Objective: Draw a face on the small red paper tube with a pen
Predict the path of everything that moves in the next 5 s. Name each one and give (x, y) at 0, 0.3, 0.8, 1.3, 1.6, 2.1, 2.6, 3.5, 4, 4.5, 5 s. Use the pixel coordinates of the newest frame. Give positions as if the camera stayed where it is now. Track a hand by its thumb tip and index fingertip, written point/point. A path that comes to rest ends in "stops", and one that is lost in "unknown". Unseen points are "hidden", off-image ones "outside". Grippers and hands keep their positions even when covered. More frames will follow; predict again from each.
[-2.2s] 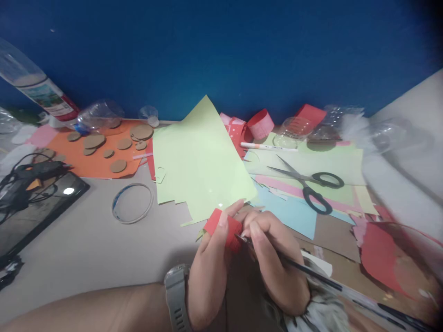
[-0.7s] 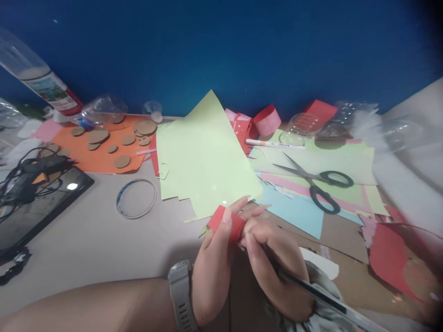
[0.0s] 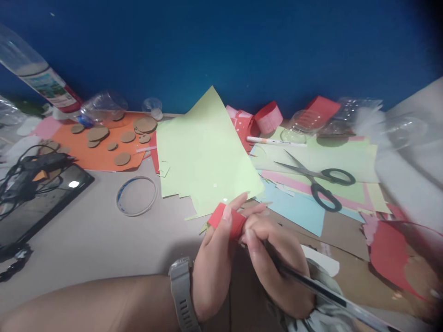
black and clear ballpoint pen: (321, 290) (321, 288) (321, 290) (321, 289) (333, 267) (338, 267) (337, 268) (330, 279) (331, 273) (324, 287) (321, 290)
left hand: (227, 199)/(254, 195) (228, 193)/(254, 194) (226, 193)/(255, 194) (228, 194)/(256, 195) (234, 197)/(245, 192) (235, 198)/(247, 194) (236, 200)/(250, 196) (235, 197)/(254, 197) (236, 198)/(254, 198) (233, 196)/(255, 194) (231, 195)/(252, 193)
right hand: (239, 228)/(255, 259) (245, 227)/(253, 256) (241, 228)/(256, 260) (235, 231)/(257, 261) (266, 206)/(260, 235) (265, 202)/(255, 228) (268, 203)/(255, 227) (262, 216)/(253, 241) (266, 210)/(256, 233) (253, 224)/(249, 252) (247, 222)/(248, 253)

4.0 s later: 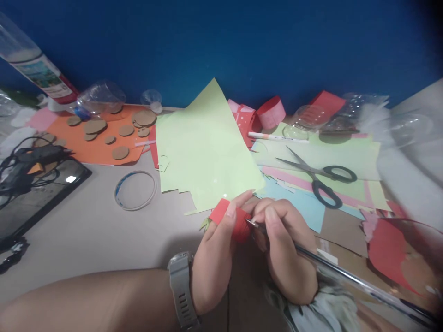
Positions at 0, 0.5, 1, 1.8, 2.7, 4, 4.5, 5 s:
black and clear ballpoint pen: (332, 268) (326, 283) (323, 286) (322, 282) (337, 272) (345, 268) stops
right hand: (267, 205)/(256, 229) (254, 220)/(249, 247) (248, 218)/(248, 248) (246, 220)/(250, 248) (267, 210)/(257, 241) (265, 197)/(248, 224) (270, 198)/(248, 224) (266, 202)/(249, 229)

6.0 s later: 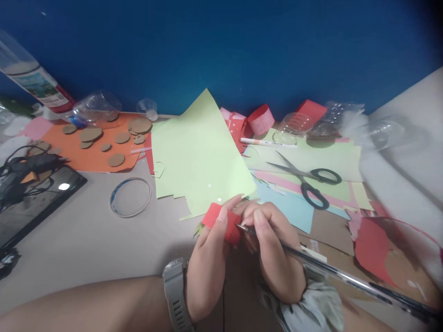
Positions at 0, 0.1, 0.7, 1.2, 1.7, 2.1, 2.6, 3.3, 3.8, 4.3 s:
black and clear ballpoint pen: (324, 267) (324, 269) (320, 269) (315, 275) (314, 282) (312, 289) (314, 280) (315, 270) (315, 276) (317, 270)
right hand: (254, 210)/(245, 237) (254, 208)/(245, 235) (253, 213)/(246, 241) (249, 218)/(242, 245) (239, 220)/(240, 252) (236, 222)/(241, 255) (238, 220)/(243, 250) (250, 214)/(245, 242) (248, 216)/(242, 244) (251, 210)/(244, 236)

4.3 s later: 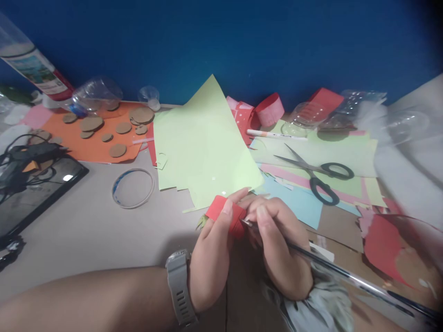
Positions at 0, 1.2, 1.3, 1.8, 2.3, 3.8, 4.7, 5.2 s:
black and clear ballpoint pen: (328, 267) (318, 284) (325, 271) (348, 260) (342, 259) (337, 262) (334, 258) (331, 260)
left hand: (231, 191)/(250, 190) (228, 189)/(250, 189) (230, 190)/(251, 189) (226, 192)/(230, 185) unknown
right hand: (258, 204)/(249, 230) (237, 219)/(248, 249) (247, 212)/(249, 243) (278, 195)/(258, 225) (264, 191)/(251, 221) (261, 194)/(250, 223) (260, 196)/(247, 225) (257, 201)/(249, 230)

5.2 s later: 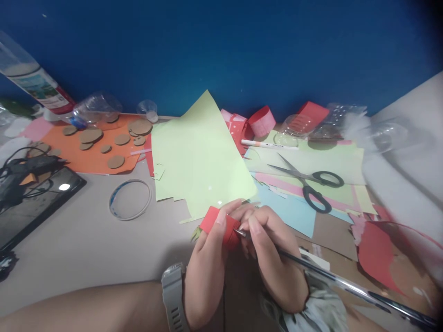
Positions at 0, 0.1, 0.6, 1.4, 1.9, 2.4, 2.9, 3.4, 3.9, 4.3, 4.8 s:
black and clear ballpoint pen: (321, 272) (321, 272) (319, 270) (316, 275) (313, 277) (312, 282) (310, 287) (310, 286) (316, 276) (324, 272) (322, 292)
left hand: (226, 201)/(247, 203) (227, 201)/(246, 203) (228, 200)/(248, 203) (227, 200)/(248, 202) (225, 200)/(248, 202) (224, 201)/(247, 201) (222, 200)/(246, 202) (222, 201)/(248, 203) (229, 202)/(244, 199) (232, 203)/(253, 215) (229, 198)/(251, 201)
right hand: (250, 212)/(245, 241) (248, 214)/(244, 244) (249, 211)/(248, 243) (247, 218)/(246, 248) (240, 221)/(242, 253) (235, 226)/(242, 255) (236, 228)/(242, 256) (237, 230)/(243, 258) (241, 221)/(245, 254) (261, 216)/(244, 241) (241, 223)/(244, 258)

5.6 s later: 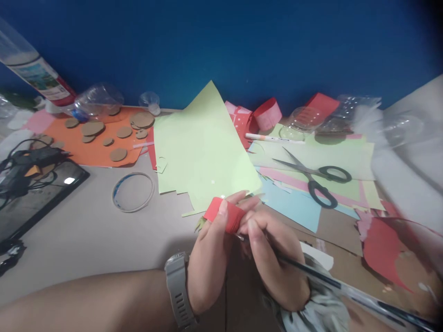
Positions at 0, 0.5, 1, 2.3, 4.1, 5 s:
black and clear ballpoint pen: (323, 279) (317, 288) (331, 263) (333, 261) (328, 257) (328, 259)
left hand: (226, 190)/(251, 194) (226, 190)/(250, 194) (238, 197)/(257, 199) (235, 193)/(262, 202) stops
right hand: (240, 218)/(248, 251) (238, 223)/(245, 251) (264, 201)/(256, 229) (258, 192)/(257, 220) (256, 199)/(253, 224) (257, 199)/(255, 228)

